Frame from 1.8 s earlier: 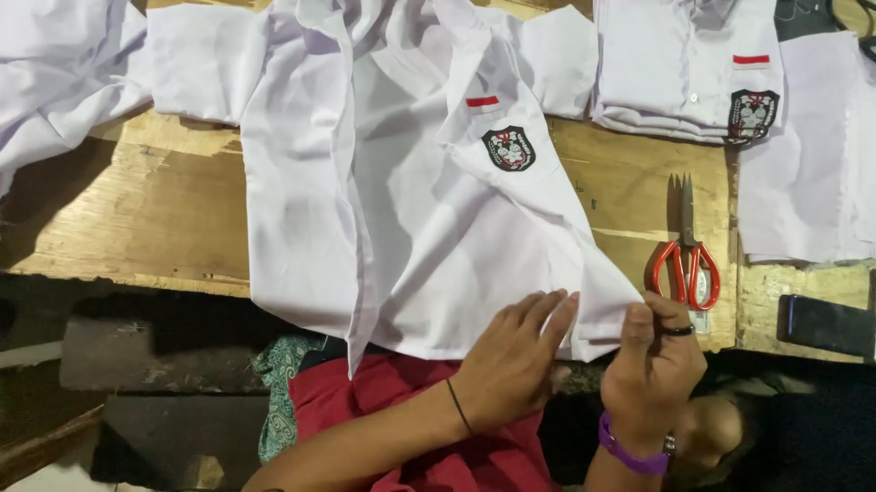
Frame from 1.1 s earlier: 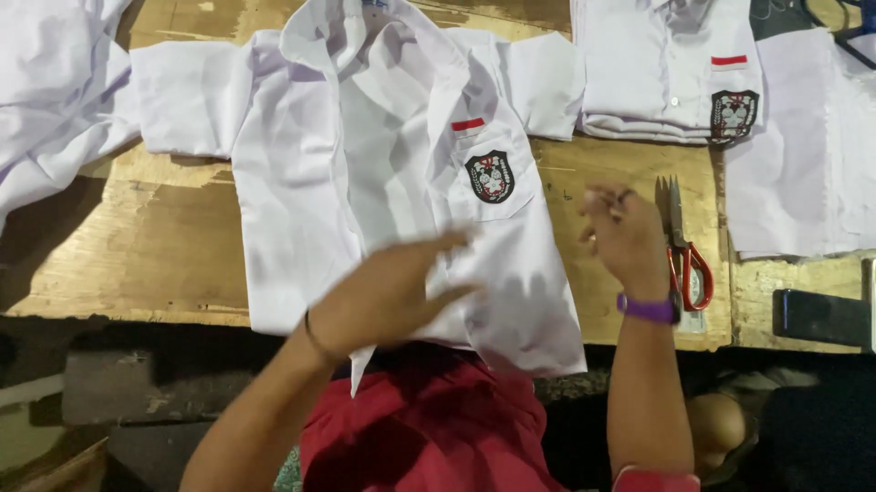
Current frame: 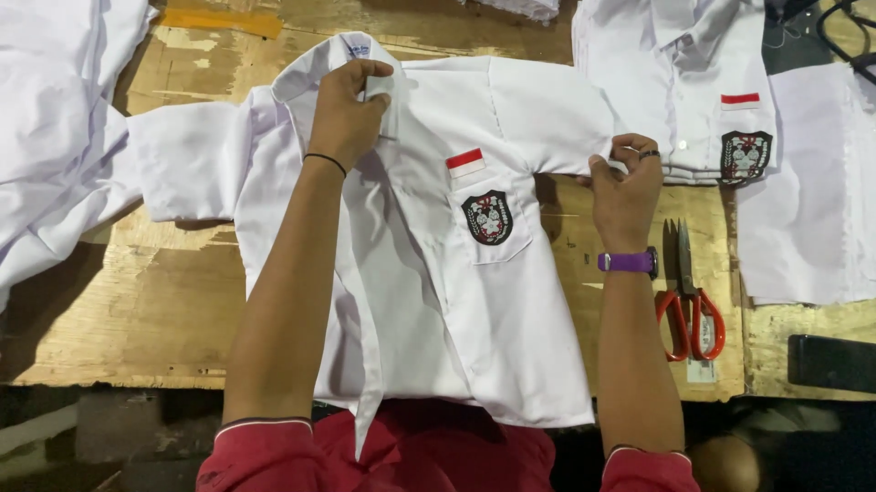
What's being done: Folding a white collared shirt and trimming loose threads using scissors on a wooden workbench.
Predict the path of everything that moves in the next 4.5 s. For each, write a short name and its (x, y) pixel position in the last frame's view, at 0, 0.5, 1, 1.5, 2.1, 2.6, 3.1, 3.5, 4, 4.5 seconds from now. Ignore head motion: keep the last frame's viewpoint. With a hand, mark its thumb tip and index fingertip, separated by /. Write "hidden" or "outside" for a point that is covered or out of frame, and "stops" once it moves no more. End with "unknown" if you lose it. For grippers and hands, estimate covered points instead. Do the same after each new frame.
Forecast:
white collared shirt with pocket badge: (408, 230) (407, 237) (385, 250) (382, 274) (391, 283) (391, 282) (378, 264) (378, 246) (386, 240) (388, 239)
left hand: (382, 98)/(391, 74) (409, 115)/(414, 81) (382, 384)/(366, 351) (355, 432)/(344, 402) (415, 433)/(424, 427) (417, 433)/(426, 422) (416, 416)/(446, 392) (426, 400)/(440, 389) (421, 402)/(440, 396) (425, 407)/(438, 398)
right hand: (595, 156)/(614, 144) (586, 265)/(587, 252) (535, 417)/(553, 381) (545, 395)/(540, 389) (478, 412)/(460, 382) (477, 410)/(470, 396) (428, 246)/(447, 261) (275, 161)/(345, 116) (373, 131)/(386, 110) (367, 117)/(379, 110)

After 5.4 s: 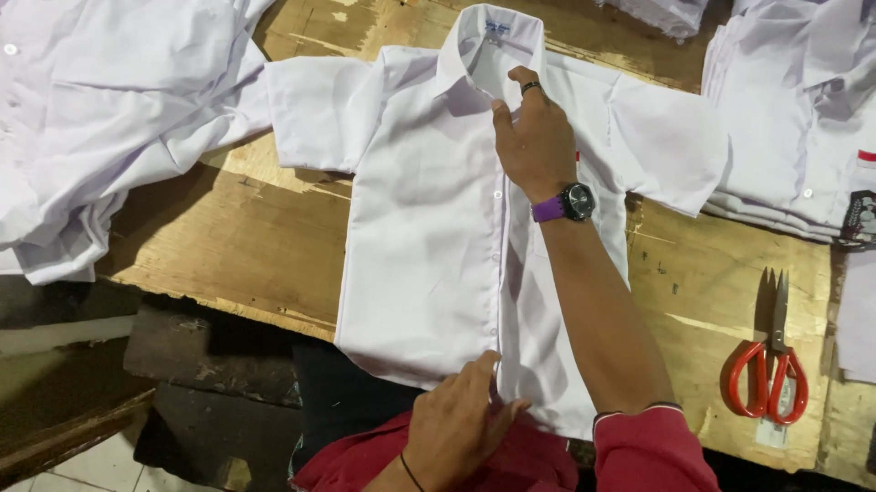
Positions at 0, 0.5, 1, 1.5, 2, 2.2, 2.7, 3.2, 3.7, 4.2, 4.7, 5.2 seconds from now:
white collared shirt with pocket badge: (493, 223) (492, 220) (491, 220) (490, 220) (492, 208) (492, 204) (495, 205) stops
left hand: (524, 402)/(496, 357) (501, 391)/(485, 357) (465, 355)/(458, 339) (451, 90)/(474, 68) (496, 72)/(485, 83) (491, 71)/(483, 87) (478, 79)/(505, 76) (483, 77)/(496, 53) (494, 92)/(500, 86) (491, 101)/(502, 84) stops
right hand: (501, 103)/(513, 75) (501, 104)/(500, 116) (527, 111)/(521, 78) (531, 103)/(527, 95) (512, 100)/(510, 85) (505, 93)/(508, 80) (505, 84)/(511, 78) (499, 87)/(507, 77) (504, 96)/(511, 84) (512, 98)/(511, 85) (509, 106)/(510, 93) (507, 104)/(511, 83)

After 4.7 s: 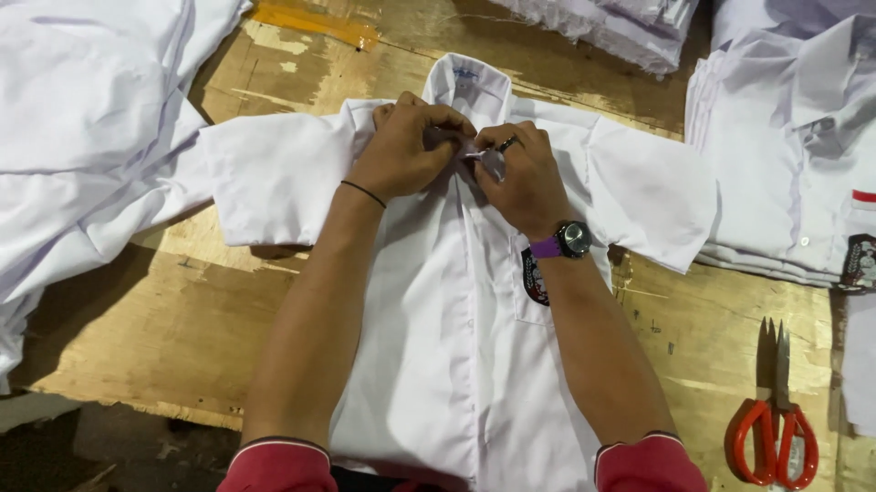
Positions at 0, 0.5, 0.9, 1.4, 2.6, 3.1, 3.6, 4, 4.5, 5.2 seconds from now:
left hand: (455, 149)/(468, 134) (457, 157)/(470, 141) (463, 159)/(472, 142) (448, 165)/(466, 147) (466, 166)/(472, 131) (466, 139)/(473, 129) (460, 165)/(465, 146) (463, 161)/(468, 146) (473, 154)/(467, 146) (475, 153)/(474, 147)
right hand: (479, 161)/(479, 151) (477, 159)/(479, 139) (481, 160)/(479, 129) (486, 160)/(478, 135) (482, 151)/(485, 140) (498, 152)/(487, 138) (483, 152)/(486, 145) (490, 160)/(487, 149) (495, 160)/(490, 154) (493, 161)/(490, 140)

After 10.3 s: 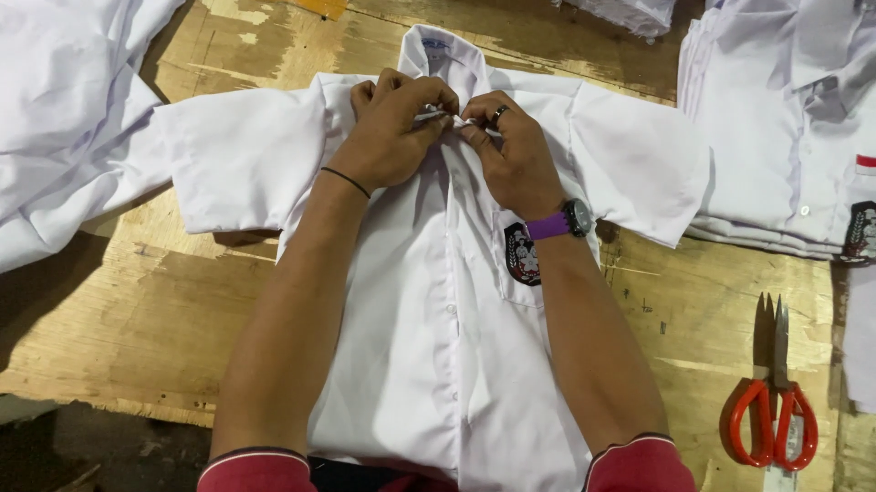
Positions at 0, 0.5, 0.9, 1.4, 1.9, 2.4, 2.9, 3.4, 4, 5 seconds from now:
left hand: (440, 124)/(453, 120) (451, 130)/(455, 115) (452, 124)/(456, 120) (453, 124)/(452, 133) (448, 119)/(443, 129) (443, 142)/(448, 130) (449, 143)/(444, 119) (442, 143)/(453, 134) (449, 137)/(456, 128) (443, 113)/(443, 123)
right hand: (464, 128)/(463, 122) (471, 128)/(464, 120) (463, 141)/(464, 128) (466, 142)/(462, 131) (467, 135)/(462, 128) (467, 125)/(458, 124) (459, 124)/(461, 119) (459, 120)/(458, 128) (462, 108)/(455, 112) (461, 128)/(476, 139)

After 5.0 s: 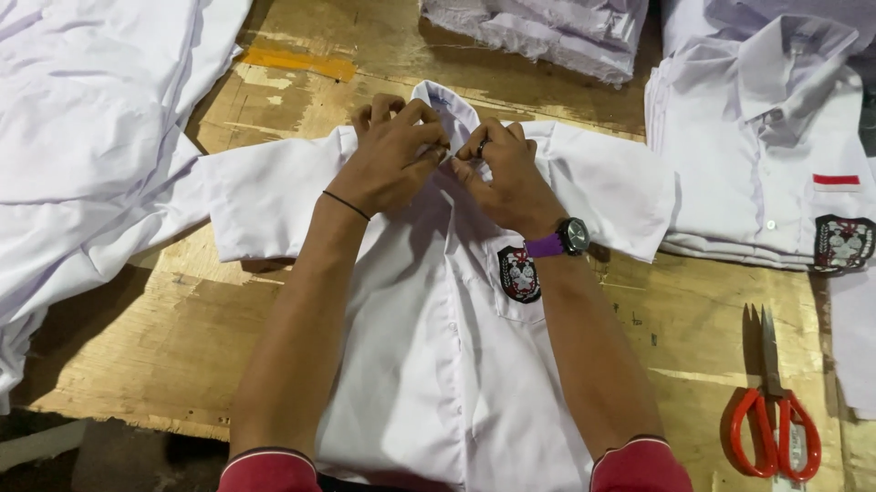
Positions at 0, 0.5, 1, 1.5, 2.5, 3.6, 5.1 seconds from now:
left hand: (439, 153)/(439, 162) (451, 159)/(439, 166) (450, 152)/(443, 163) (442, 122)/(435, 138) (437, 147)/(444, 146) (432, 144)/(437, 149) (434, 151)/(431, 145)
right hand: (455, 165)/(468, 174) (449, 174)/(464, 174) (448, 176)/(466, 170) (439, 177)/(454, 166) (461, 143)/(481, 113) (447, 158)/(473, 134) (465, 146)/(455, 119)

